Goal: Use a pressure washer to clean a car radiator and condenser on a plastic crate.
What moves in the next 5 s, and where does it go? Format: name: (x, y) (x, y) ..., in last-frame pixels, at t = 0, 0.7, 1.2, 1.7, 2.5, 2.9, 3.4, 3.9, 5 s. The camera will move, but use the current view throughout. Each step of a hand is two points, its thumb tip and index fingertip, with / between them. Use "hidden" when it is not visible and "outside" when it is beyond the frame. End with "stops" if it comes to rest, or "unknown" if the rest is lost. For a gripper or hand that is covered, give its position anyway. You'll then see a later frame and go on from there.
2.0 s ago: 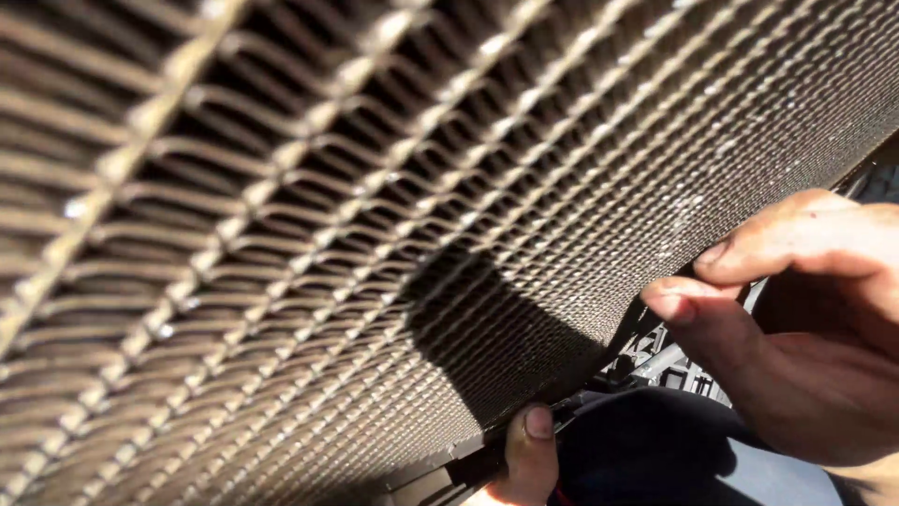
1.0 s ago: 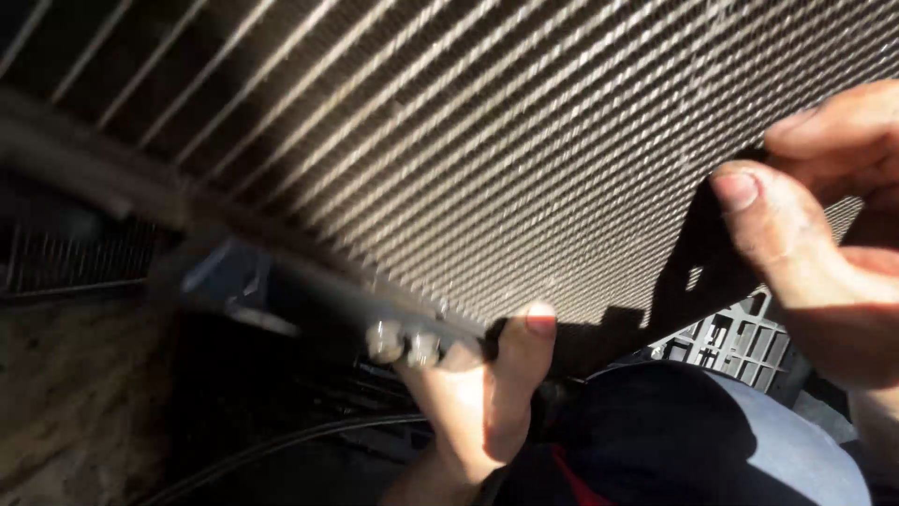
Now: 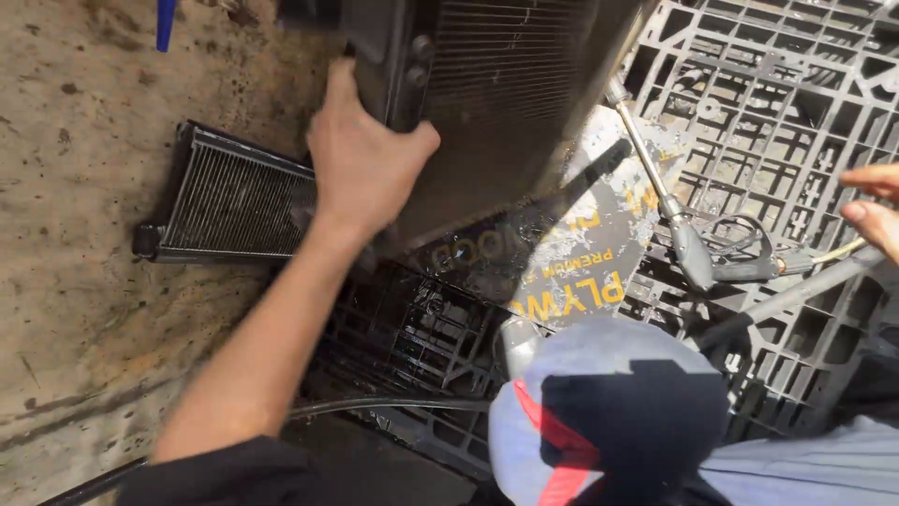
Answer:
large finned car condenser: (492, 112) (439, 137) (451, 146) (462, 135) (401, 163) (367, 198) (306, 168) (307, 170) (271, 183)
left hand: (425, 119)/(376, 76) (409, 92)/(354, 50) (432, 116)/(373, 89) (431, 117)/(377, 83) (357, 176)/(332, 136) (351, 177)/(340, 185) (270, 140)/(235, 95) (258, 128)/(223, 114) (167, 152)/(167, 151)
right hand: (848, 205)/(855, 191) (537, 177)/(527, 83) (484, 166)/(491, 80) (532, 146)/(523, 123) (468, 277)/(482, 210) (435, 338)/(396, 275) (561, 288)/(550, 253) (565, 276)/(559, 247) (576, 267)/(564, 241)

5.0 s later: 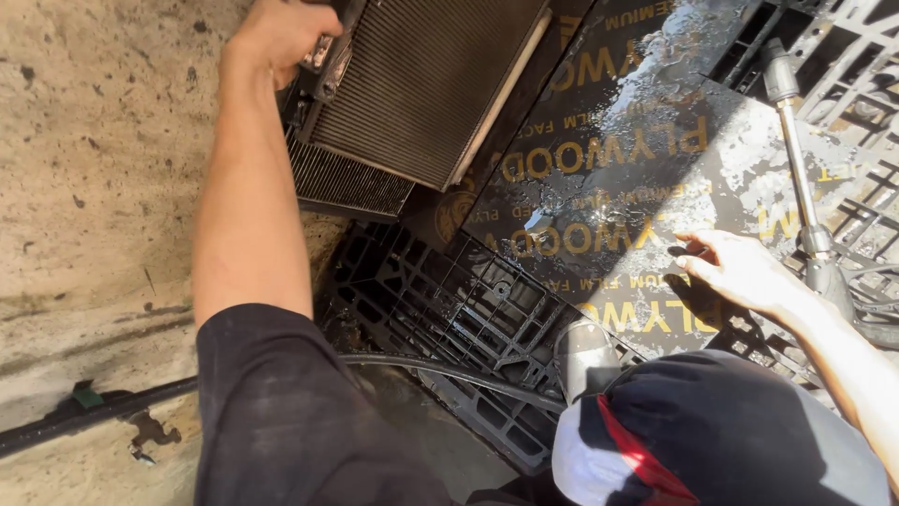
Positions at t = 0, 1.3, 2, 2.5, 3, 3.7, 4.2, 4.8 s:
pressure washer spray gun: (822, 267) (822, 267) outside hidden hidden hidden outside outside
left hand: (337, 28)/(335, 27) outside outside/(816, 2) outside outside unknown

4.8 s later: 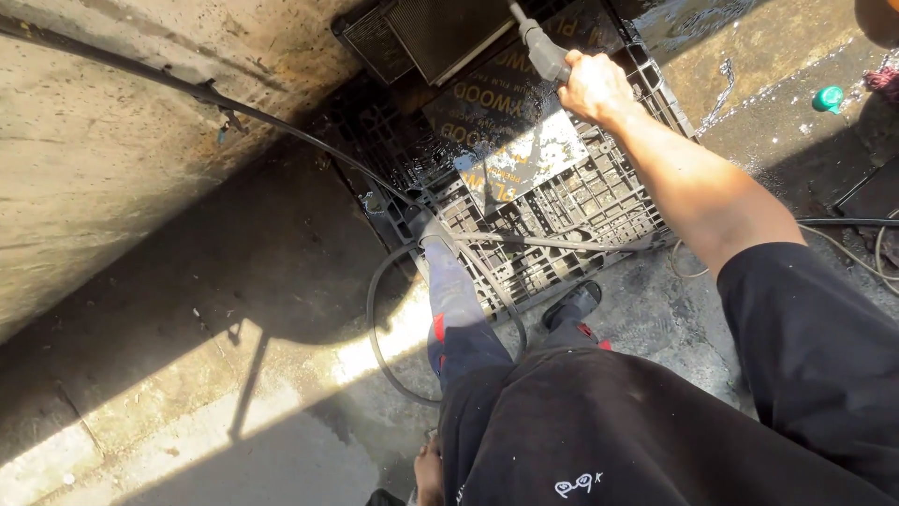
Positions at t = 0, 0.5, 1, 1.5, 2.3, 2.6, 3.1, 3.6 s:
pressure washer spray gun: (541, 49) (501, 82) (505, 66) (515, 74) (587, 120) (556, 175) (564, 163) (566, 185)
left hand: (444, 444)/(437, 428) (432, 419)/(441, 418) (433, 426)/(440, 424) (428, 424)/(435, 423) (426, 417)/(435, 414) (418, 407)/(425, 407) (426, 412)/(432, 412) (425, 417)/(430, 413)
right hand: (567, 89)/(572, 68) (537, 111)/(535, 96) (540, 101)/(537, 80) (564, 111)/(558, 93) (606, 163)/(612, 149) (598, 202)/(603, 191) (596, 200)/(603, 183) (609, 209)/(610, 198)

